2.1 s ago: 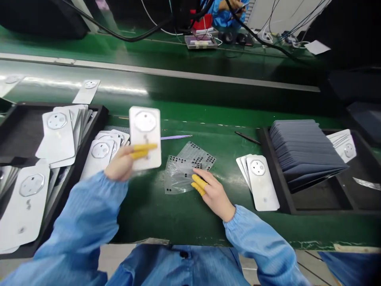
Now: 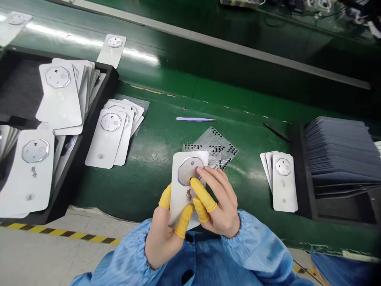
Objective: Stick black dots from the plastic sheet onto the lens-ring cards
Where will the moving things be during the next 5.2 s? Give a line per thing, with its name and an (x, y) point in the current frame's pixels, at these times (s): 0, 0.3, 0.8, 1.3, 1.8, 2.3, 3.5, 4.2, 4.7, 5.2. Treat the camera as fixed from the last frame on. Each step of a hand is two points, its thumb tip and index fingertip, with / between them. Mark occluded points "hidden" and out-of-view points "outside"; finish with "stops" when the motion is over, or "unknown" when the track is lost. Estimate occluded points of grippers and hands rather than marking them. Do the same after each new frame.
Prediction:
white lens-ring card: (189, 189) (191, 187) (194, 188) (186, 193) (155, 198) (181, 204) (147, 193) (181, 200) (187, 205) (262, 176)
clear plastic sheet of black dots: (199, 156) (199, 156) (199, 156) (199, 156) (200, 162) (200, 161) (193, 161) stops
left hand: (187, 207)/(172, 176) (190, 208)/(186, 182) (192, 199)/(183, 176) (190, 184)/(186, 174) (161, 180)/(147, 155) (189, 187)/(191, 182) (149, 189)/(107, 159) (187, 206)/(175, 161) (193, 204)/(181, 164) (186, 184)/(184, 160)
right hand: (199, 201)/(189, 188) (202, 199)/(194, 184) (205, 189)/(212, 165) (194, 189)/(200, 166) (204, 182)/(198, 175) (199, 189)/(191, 182) (205, 172)/(200, 169) (186, 213)/(176, 197) (193, 206)/(179, 186) (270, 172)/(285, 156)

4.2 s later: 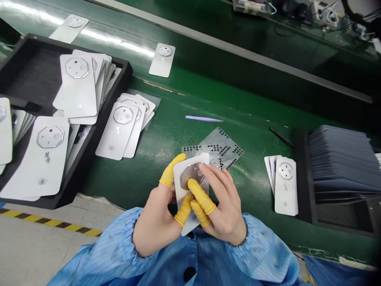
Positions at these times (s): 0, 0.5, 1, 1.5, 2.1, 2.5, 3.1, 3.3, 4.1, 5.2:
white lens-ring card: (192, 193) (196, 199) (267, 178) (289, 186) stops
white lens-ring card: (162, 60) (162, 60) (162, 60) (162, 60) (162, 60) (162, 60) (162, 60) (162, 60) (193, 56) (214, 177)
clear plastic sheet of black dots: (199, 155) (199, 155) (199, 155) (205, 163) (187, 177) (186, 177) (186, 177) (184, 175) (181, 167) (181, 167)
left hand: (197, 199)/(188, 155) (202, 199)/(191, 160) (195, 179)/(194, 157) (196, 189)/(201, 182) (189, 177)/(189, 172) (189, 179)/(186, 170) (195, 179)/(194, 175) (174, 171)/(154, 148) (201, 57)/(195, 57) (206, 195)/(206, 177)
right hand: (196, 206)/(188, 189) (201, 201)/(190, 180) (274, 174)/(289, 160) (233, 178)/(230, 167) (214, 187)/(203, 179) (205, 186)/(200, 176) (198, 179)/(190, 176) (200, 173)/(195, 169) unknown

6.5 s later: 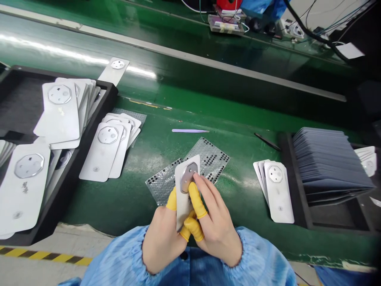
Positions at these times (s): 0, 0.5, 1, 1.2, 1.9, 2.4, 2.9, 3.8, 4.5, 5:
white lens-ring card: (187, 191) (185, 198) (148, 212) (135, 217) (151, 215) (151, 213) (138, 213) (171, 212) (176, 222) (179, 226)
clear plastic sheet of black dots: (166, 182) (166, 182) (171, 185) (172, 180) (177, 183) (181, 181) (163, 175) stops
left hand: (185, 211)/(192, 189) (194, 199)/(190, 181) unknown
right hand: (190, 215)/(190, 185) (195, 195)/(200, 174) (181, 192)/(172, 189) (189, 192)/(179, 185) (167, 196)/(159, 192) (165, 188)/(160, 187) (170, 198)/(163, 206) (180, 215)/(171, 201) (186, 218)/(174, 198) (190, 216)/(174, 198)

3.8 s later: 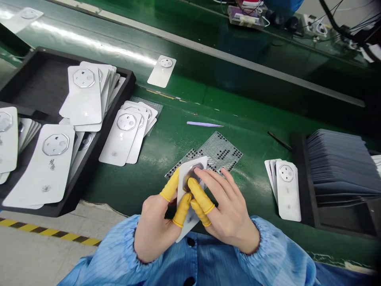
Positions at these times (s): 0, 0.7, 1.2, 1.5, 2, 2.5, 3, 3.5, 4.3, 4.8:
white lens-ring card: (191, 198) (198, 207) (199, 212) (204, 204) (206, 197) (255, 194) (291, 191) stops
clear plastic sheet of black dots: (182, 165) (182, 165) (182, 165) (182, 165) (182, 165) (202, 178) (190, 177) (194, 182) (187, 170) (190, 166)
left hand: (186, 202)/(189, 194) (195, 204)/(199, 183) (201, 206)/(204, 190) (202, 193)/(198, 169) (212, 187)/(206, 176) (185, 174)/(181, 163) (169, 179)/(164, 169) (182, 184)/(171, 167) (176, 175)/(166, 166) (174, 176)/(164, 166)
right hand: (201, 201)/(192, 187) (206, 204)/(196, 185) (208, 203)/(195, 185) (227, 189)/(231, 160) (210, 188)/(210, 171) unknown

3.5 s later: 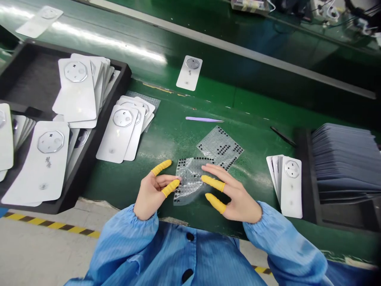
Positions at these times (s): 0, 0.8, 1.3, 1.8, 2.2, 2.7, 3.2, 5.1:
white lens-ring card: (189, 73) (189, 73) (189, 73) (189, 73) (216, 70) (208, 65) (225, 194) (272, 187)
clear plastic sheet of black dots: (193, 180) (185, 167) (188, 163) (193, 170) stops
left hand: (181, 182)/(170, 164) (174, 172)/(164, 163) (173, 173)/(162, 163) (173, 179)/(163, 163) (212, 79)/(205, 69) (214, 65)/(209, 68) (217, 206)/(210, 181) unknown
right hand: (208, 192)/(200, 180) (188, 178)/(177, 176) unknown

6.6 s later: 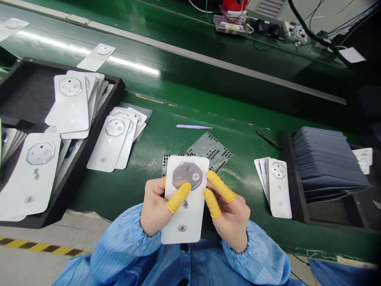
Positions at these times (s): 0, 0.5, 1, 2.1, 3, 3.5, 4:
white lens-ring card: (185, 199) (150, 189) (134, 190) (166, 205) (184, 201) (184, 201) (191, 208)
clear plastic sheet of black dots: (167, 165) (167, 165) (181, 172) (186, 173) (188, 161) stops
left hand: (198, 191)/(193, 192) (158, 182)/(152, 176) (141, 174)/(140, 164) (173, 190)/(178, 187) (184, 207)/(186, 197) (178, 208)/(186, 206) (193, 202)/(192, 181)
right hand: (206, 194)/(209, 180) (196, 188)/(194, 169) (191, 188)/(184, 179) (179, 181)/(177, 181) (193, 201)/(180, 189) (181, 221)/(180, 186) unknown

